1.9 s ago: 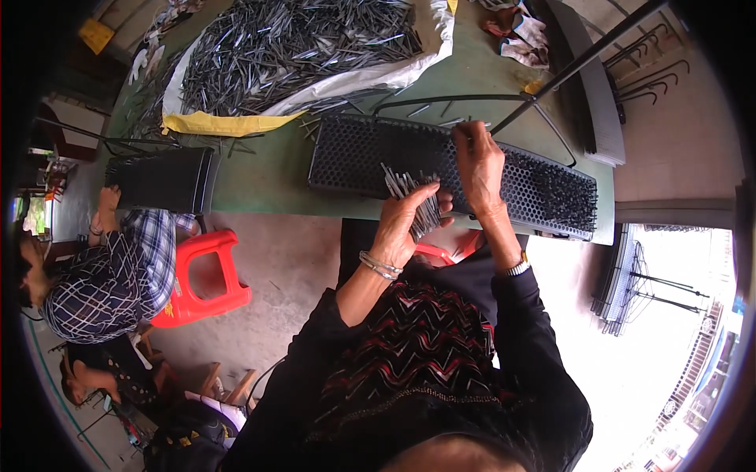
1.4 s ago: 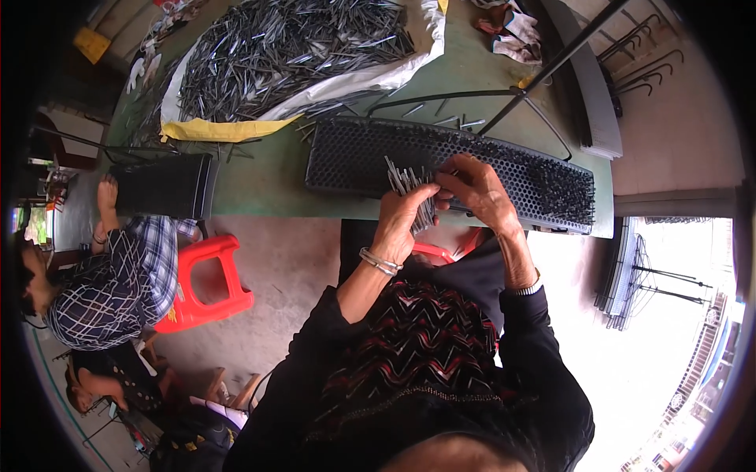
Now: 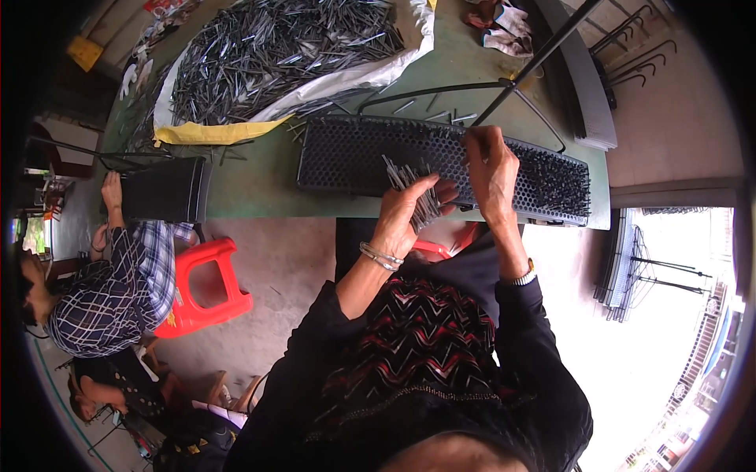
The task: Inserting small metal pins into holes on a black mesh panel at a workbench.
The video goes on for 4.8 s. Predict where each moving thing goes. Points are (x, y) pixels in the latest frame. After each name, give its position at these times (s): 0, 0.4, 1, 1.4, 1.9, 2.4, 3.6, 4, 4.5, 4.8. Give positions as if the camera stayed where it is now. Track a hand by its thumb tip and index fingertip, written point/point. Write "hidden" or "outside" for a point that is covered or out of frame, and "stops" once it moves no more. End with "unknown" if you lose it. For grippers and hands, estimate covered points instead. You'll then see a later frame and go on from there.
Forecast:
left hand: (434, 178)/(440, 175) (432, 177)/(437, 175) (438, 177)/(441, 179) (436, 178)/(444, 176) (434, 181)/(443, 178) (438, 181)/(443, 179) (453, 188)/(456, 187) (453, 191)/(456, 188) (445, 182)/(452, 180) (447, 184)/(452, 185)
right hand: (467, 140)/(469, 137) (448, 140)/(448, 134) (456, 164)/(454, 170) (473, 130)/(474, 130) (461, 134)/(460, 129) (455, 162)/(455, 159) (462, 173)/(461, 173) (474, 173)/(472, 172) (482, 137)/(483, 135) (481, 135)/(482, 132)

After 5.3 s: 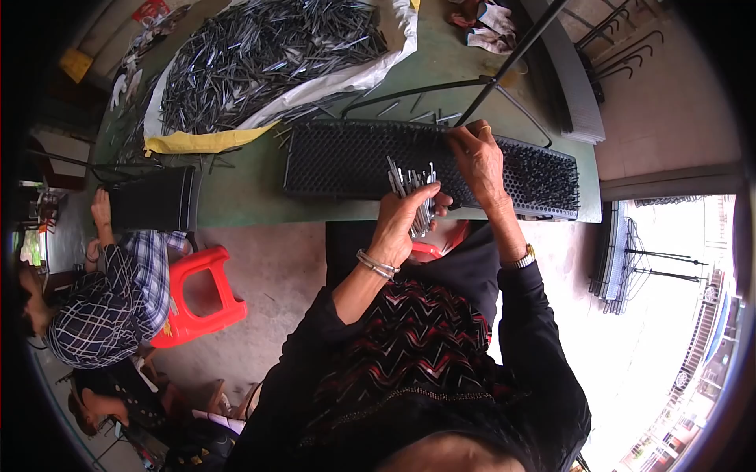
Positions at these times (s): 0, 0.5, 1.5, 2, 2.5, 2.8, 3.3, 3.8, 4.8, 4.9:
bundle of metal pins: (415, 192) (419, 194) (425, 196) (424, 196) (428, 199) (426, 197) (400, 198) (390, 197) stops
left hand: (435, 185)/(438, 189) (445, 193)/(447, 195) (446, 189)/(446, 192) (447, 192)/(449, 193) (448, 187)/(451, 188) (446, 187)/(447, 189) (420, 183)/(426, 183) (405, 182)/(408, 183) stops
right hand: (453, 139)/(454, 131) (460, 162)/(459, 162) (467, 135)/(469, 131) (457, 182)/(455, 176) (476, 136)/(478, 135) (464, 144)/(468, 137) (446, 156)/(447, 156) (408, 129)/(410, 124) stops

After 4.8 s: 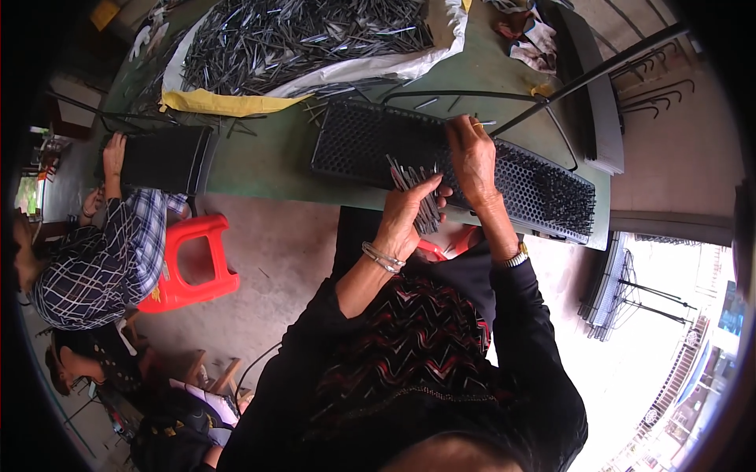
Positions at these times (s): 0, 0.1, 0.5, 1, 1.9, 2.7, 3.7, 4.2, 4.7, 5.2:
bundle of metal pins: (417, 191) (418, 190) (424, 190) (423, 187) (406, 178) (406, 180) (411, 195) stops
left hand: (437, 177)/(440, 177) (437, 178)/(441, 177) (449, 184)/(452, 183) (448, 180)/(451, 183) (434, 172)/(436, 175) (431, 176)/(436, 174) (421, 176)/(431, 172) stops
right hand: (451, 128)/(454, 124) (448, 131)/(450, 123) (453, 170)/(451, 167) (452, 175)/(451, 174) (441, 159)/(440, 159) (442, 158)/(437, 154) (438, 114)/(442, 110) (434, 115)/(437, 109) (430, 118)/(430, 112) (433, 121)/(433, 114)

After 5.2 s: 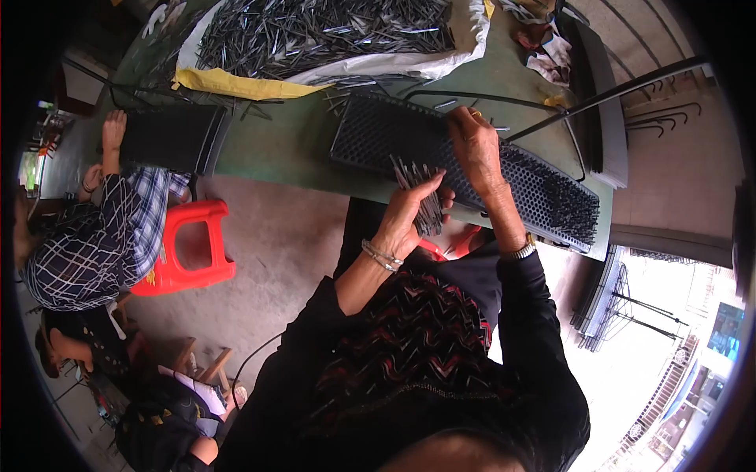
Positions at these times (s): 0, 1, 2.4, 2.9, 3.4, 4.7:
bundle of metal pins: (421, 191) (421, 186) (420, 189) (419, 190) (407, 186) (444, 127)
left hand: (438, 175)/(443, 175) (448, 181)/(448, 179) (441, 175)/(446, 174) (441, 178)/(444, 183) (428, 174)/(429, 180) (474, 125)/(471, 127)
right hand: (453, 122)/(453, 115) (451, 164)/(452, 165) (449, 170)/(446, 164) (450, 175)/(447, 166) (464, 136)/(470, 131) (470, 122)/(442, 114)

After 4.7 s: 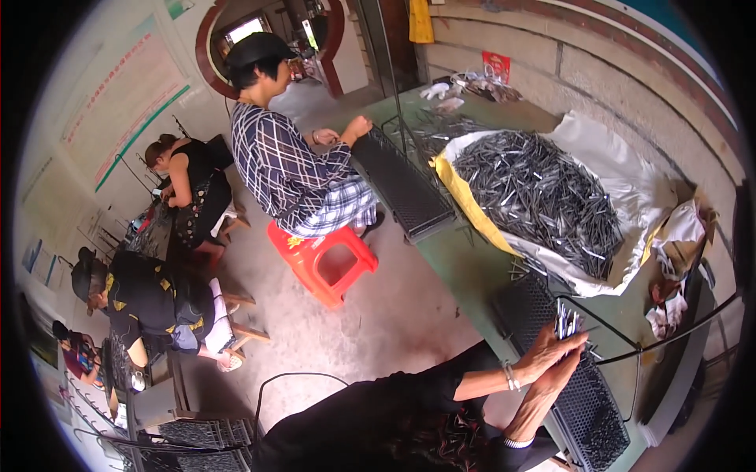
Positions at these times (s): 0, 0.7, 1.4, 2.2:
bundle of metal pins: (567, 324) (557, 361) (523, 406) (530, 384)
left hand: (584, 332)/(581, 334) (569, 375)/(568, 376) (534, 420)/(524, 424) (544, 389)/(541, 393)
right hand: (583, 334)/(571, 316) (580, 371)/(566, 362) (551, 379)/(525, 382) (586, 390)/(562, 365)

